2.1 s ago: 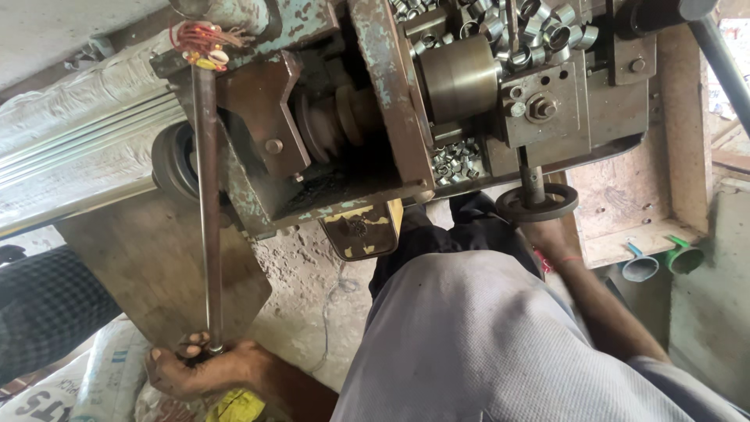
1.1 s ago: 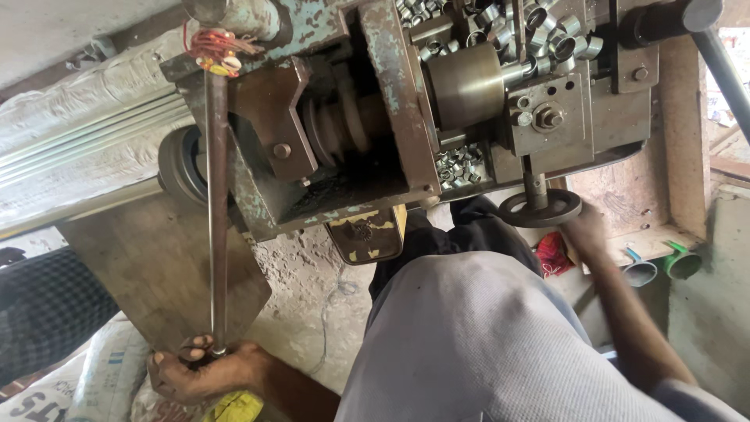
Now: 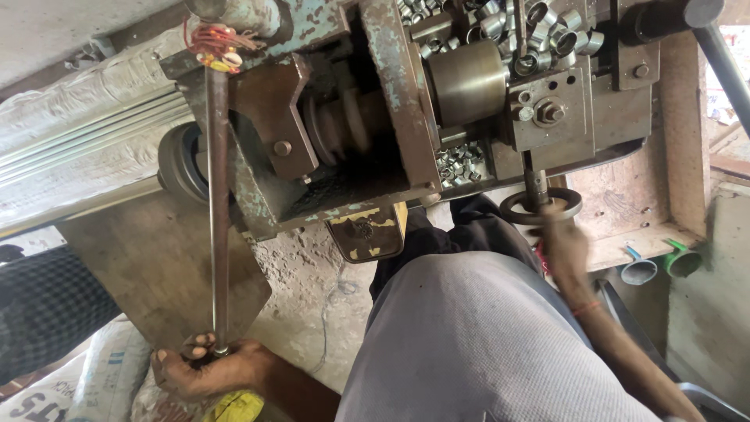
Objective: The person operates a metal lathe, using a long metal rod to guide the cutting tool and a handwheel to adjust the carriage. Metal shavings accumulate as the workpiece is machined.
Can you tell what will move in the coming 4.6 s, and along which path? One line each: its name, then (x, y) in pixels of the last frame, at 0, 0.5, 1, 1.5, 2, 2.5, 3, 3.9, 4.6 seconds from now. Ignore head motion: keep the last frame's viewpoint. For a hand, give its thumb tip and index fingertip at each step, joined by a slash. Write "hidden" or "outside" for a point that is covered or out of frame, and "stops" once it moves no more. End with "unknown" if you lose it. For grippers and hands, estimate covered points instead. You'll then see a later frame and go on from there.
long steel lever rod: (219, 211) (214, 210) (217, 210) (215, 210) (215, 210) (214, 201) (216, 204) (253, 207) (249, 206)
round metal handwheel: (540, 205) (535, 203) (538, 206) (537, 205) (538, 202) (538, 205) (537, 206) (537, 231) (537, 231)
cross slide with square tool post: (550, 111) (542, 112) (545, 116) (545, 112) (547, 108) (548, 108) (548, 114) (558, 167) (558, 167)
bunch of shiny metal rings: (555, 34) (555, 34) (555, 34) (555, 34) (555, 34) (555, 34) (555, 34) (555, 34) outside
left hand: (162, 359)/(162, 350) (167, 359)/(166, 351) (158, 356)/(161, 351) (158, 356)/(160, 351) (159, 357)/(161, 351) (158, 350)/(161, 344) (176, 356)/(173, 346) (297, 320)/(279, 296) (297, 315)/(280, 297)
right hand: (550, 211)/(535, 221) (521, 231)/(519, 236) (510, 223)/(513, 224) (555, 200)/(530, 213) (601, 182)/(569, 220) (515, 207)/(516, 211) (535, 209)/(526, 207) (583, 179)/(619, 152) (586, 65)/outside

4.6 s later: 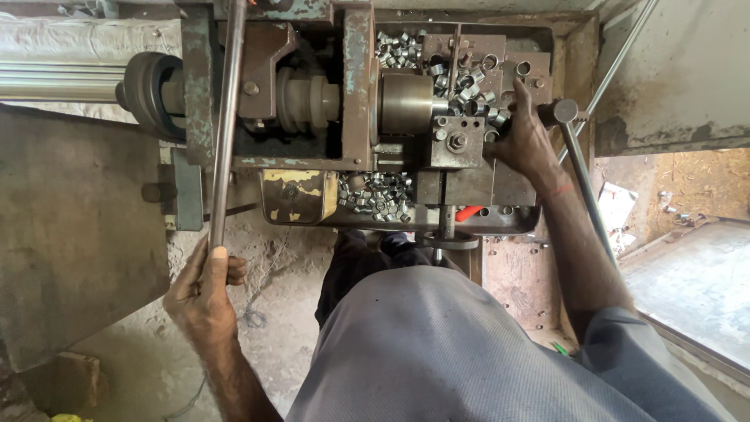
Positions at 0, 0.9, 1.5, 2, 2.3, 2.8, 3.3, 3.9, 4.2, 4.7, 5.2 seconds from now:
bunch of shiny metal rings: (475, 100) (461, 85) (462, 80) (464, 86) (458, 87) hidden hidden hidden hidden hidden hidden
left hand: (217, 252)/(208, 235) (218, 254)/(205, 241) (225, 253)/(212, 242) (226, 253)/(212, 243) (225, 256)/(211, 245) (224, 258)/(212, 246) (222, 261)/(214, 249) stops
right hand: (484, 151)/(519, 81) (468, 111)/(468, 66) (457, 99)/(463, 69) (464, 95)/(465, 72) (454, 92)/(441, 77) (451, 88)/(443, 84) (447, 102)/(439, 99) (457, 91)/(453, 83) (471, 81)/(467, 72) (511, 61)/(517, 55) (473, 91)/(500, 74)

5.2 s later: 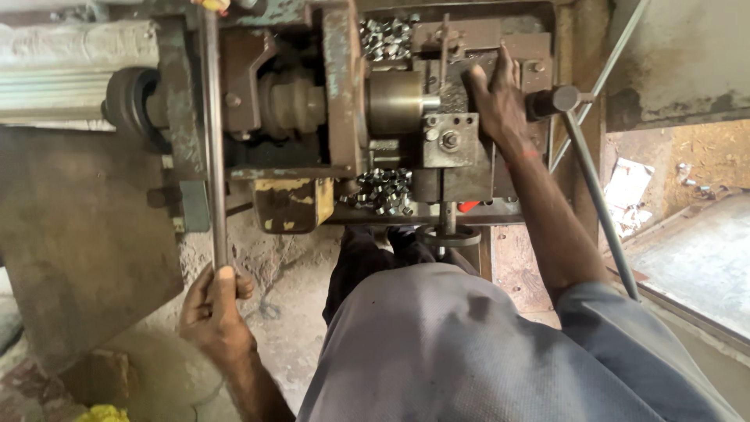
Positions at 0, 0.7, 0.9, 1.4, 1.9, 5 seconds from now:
long steel lever rod: (214, 155) (217, 155) (211, 152) (188, 158) (179, 152) hidden
round metal handwheel: (449, 236) (449, 236) (449, 236) (449, 236) (453, 229) (446, 173)
cross slide with square tool post: (450, 140) (450, 140) (450, 140) (450, 140) (456, 122) (445, 22)
left hand: (223, 276)/(215, 264) (200, 272)/(201, 261) (171, 274)/(179, 267) (52, 299)/(107, 277) (111, 274)/(73, 270) unknown
right hand: (476, 74)/(506, 51) (505, 208)/(512, 212) (494, 272)/(505, 273) (477, 277)/(479, 269) (433, 248)/(434, 247) (444, 238)/(429, 255)

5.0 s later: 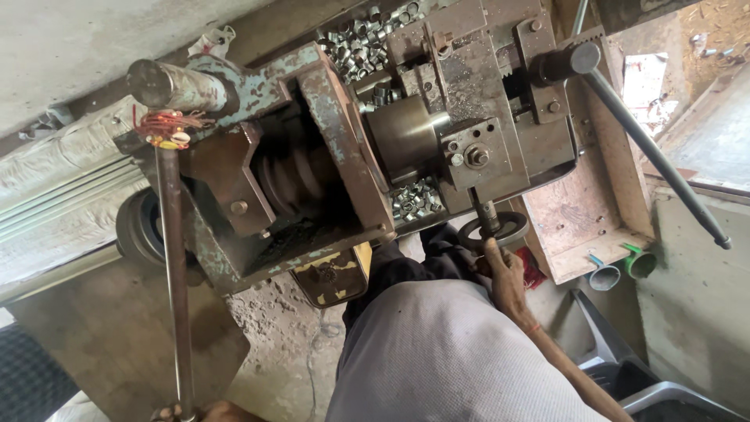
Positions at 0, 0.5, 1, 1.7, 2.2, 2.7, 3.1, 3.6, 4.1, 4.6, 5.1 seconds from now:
long steel lever rod: hidden hidden (176, 290) (178, 288) (179, 284) (180, 273) (179, 280) stops
right hand: (490, 242)/(478, 258) (515, 236)/(508, 228) (486, 257)/(480, 263) (543, 227)/(511, 245) (550, 219)/(525, 252) (468, 239)/(470, 243) (474, 259)/(474, 253) (469, 251)/(468, 247) (476, 248)/(477, 261) (544, 215)/(521, 250) (471, 241)/(472, 247)

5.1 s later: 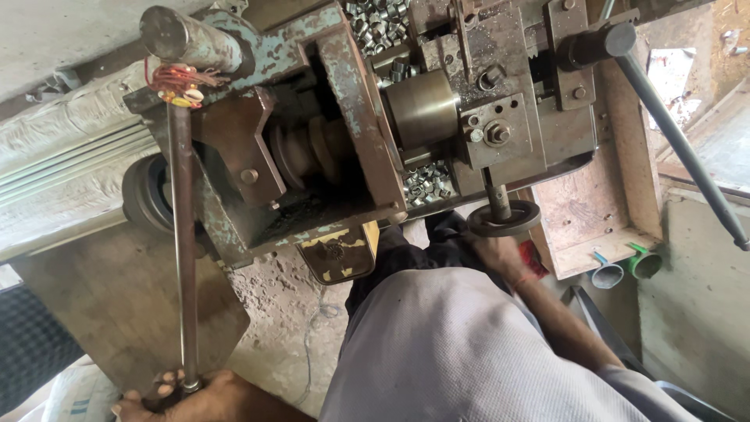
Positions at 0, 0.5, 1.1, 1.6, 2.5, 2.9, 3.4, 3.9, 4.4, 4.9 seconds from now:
left hand: (118, 406)/(134, 394) (190, 376)/(149, 392) (117, 411)/(132, 398) (119, 409)/(138, 395) (117, 409)/(130, 396) (174, 385)/(151, 402) (115, 410)/(131, 396) (118, 409)/(138, 396) (123, 407)/(135, 396) (126, 407)/(139, 396)
right hand: (482, 224)/(482, 231) (486, 223)/(484, 219) (503, 223)/(500, 215) (557, 206)/(524, 225) (519, 233)/(507, 236) (492, 218)/(484, 206) (500, 228)/(493, 217) (556, 205)/(522, 221) (490, 227)/(486, 238) (484, 242)/(485, 243)

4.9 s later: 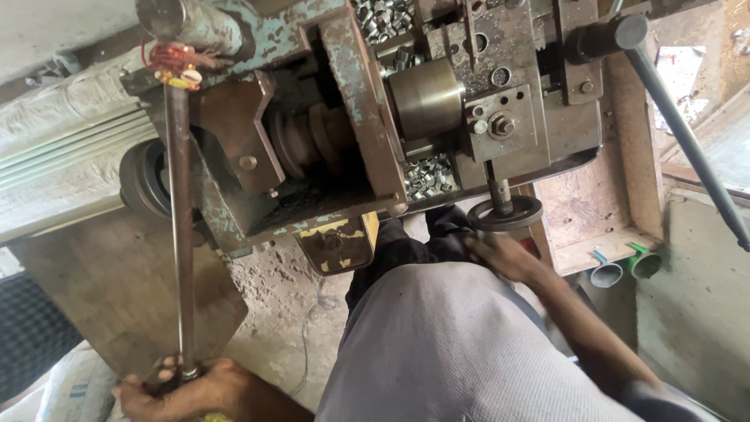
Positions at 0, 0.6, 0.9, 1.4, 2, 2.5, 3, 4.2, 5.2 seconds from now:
right hand: (487, 239)/(487, 240) (509, 226)/(504, 221) (494, 224)/(486, 237) (562, 196)/(531, 224) (515, 221)/(510, 223) (494, 220)/(490, 216) (490, 225)/(489, 219) (517, 219)/(510, 224) (495, 223)/(491, 212)

